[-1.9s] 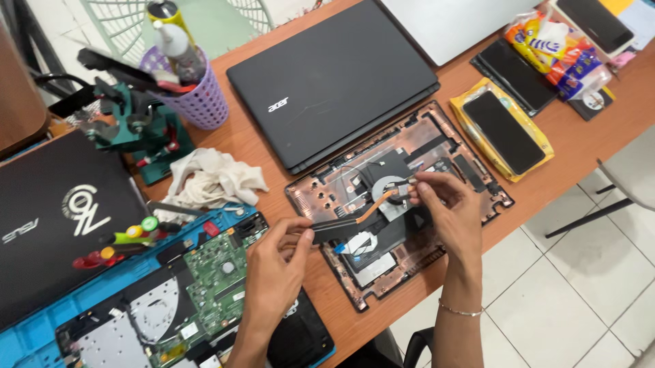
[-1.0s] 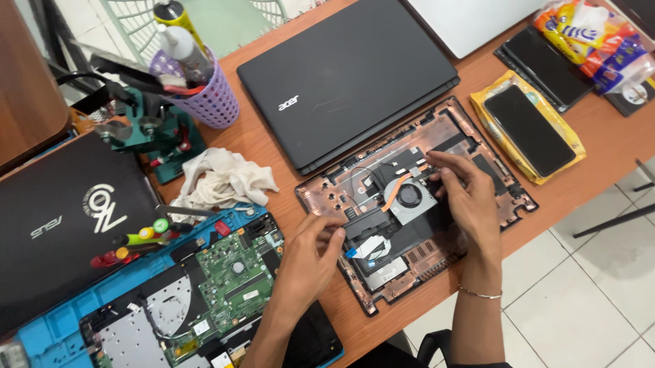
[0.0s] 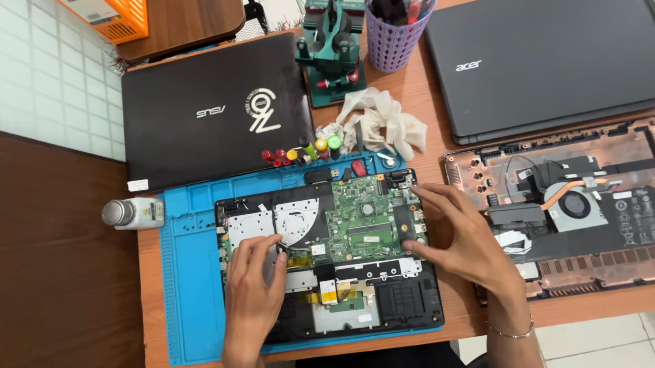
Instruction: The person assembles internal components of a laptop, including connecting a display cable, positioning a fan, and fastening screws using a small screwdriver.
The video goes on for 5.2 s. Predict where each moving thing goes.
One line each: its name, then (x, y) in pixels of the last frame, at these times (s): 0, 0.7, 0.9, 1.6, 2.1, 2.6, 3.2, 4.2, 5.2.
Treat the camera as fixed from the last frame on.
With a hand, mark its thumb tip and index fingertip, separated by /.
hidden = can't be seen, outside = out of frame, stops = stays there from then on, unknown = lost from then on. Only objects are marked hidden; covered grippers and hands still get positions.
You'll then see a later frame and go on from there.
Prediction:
left hand: (282, 256)/(278, 239) (274, 258)/(267, 233) (270, 254)/(269, 234) (271, 253)/(268, 240) (269, 251)/(263, 236) (268, 253)/(262, 239) (269, 252)/(262, 238) (274, 252)/(265, 243) (273, 251)/(264, 244)
right hand: (405, 250)/(414, 189) (393, 269)/(400, 185) (392, 274)/(399, 187) (336, 265)/(329, 211) (291, 254)/(272, 215) (288, 253)/(266, 214) (291, 256)/(258, 215) (291, 250)/(255, 207) (295, 248)/(256, 203)

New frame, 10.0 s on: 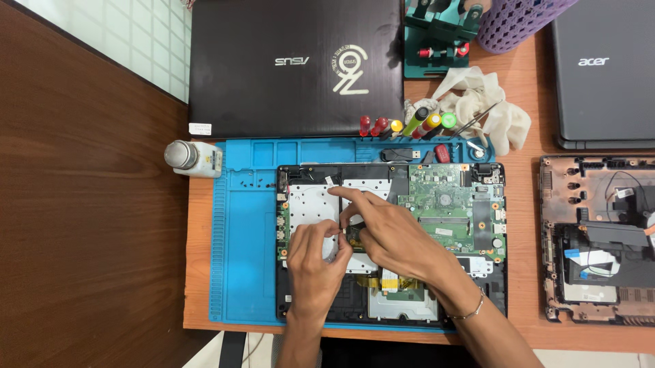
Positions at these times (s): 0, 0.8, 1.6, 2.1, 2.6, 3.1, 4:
left hand: (339, 237)/(335, 226) (337, 237)/(347, 213) (338, 234)/(351, 205) (333, 229)/(347, 206) (331, 225)/(345, 206) stops
right hand: (368, 232)/(333, 187) (385, 233)/(354, 182) (364, 290)/(370, 214) (342, 318)/(351, 234) (347, 316)/(354, 240) stops

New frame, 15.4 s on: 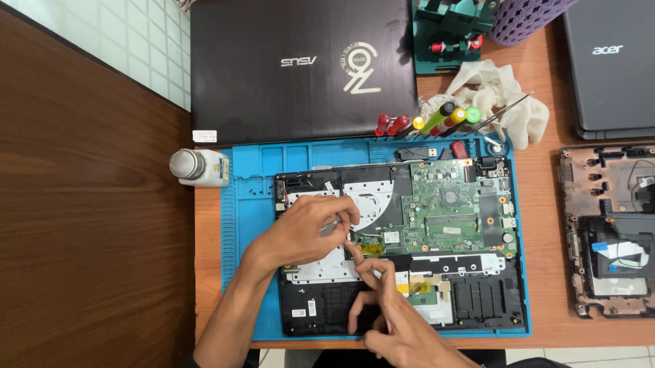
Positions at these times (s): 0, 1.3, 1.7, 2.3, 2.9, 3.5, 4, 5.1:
thin black display cable: (350, 228) (351, 227) (350, 228) (351, 227) (350, 229) (350, 229) (350, 228) (340, 217)
left hand: (344, 228)/(353, 222) (340, 229)/(349, 223) (341, 229)/(349, 223) (342, 230)/(347, 224) (344, 229)/(351, 223) (344, 230)/(350, 225) (344, 230)/(349, 224) (319, 210)/(329, 200)
right hand: (368, 338)/(356, 265) (374, 340)/(362, 273) (371, 338)/(358, 270) (372, 340)/(356, 271) (373, 341)/(354, 272) (372, 339)/(354, 271) (371, 338)/(357, 271) (372, 299)/(361, 260)

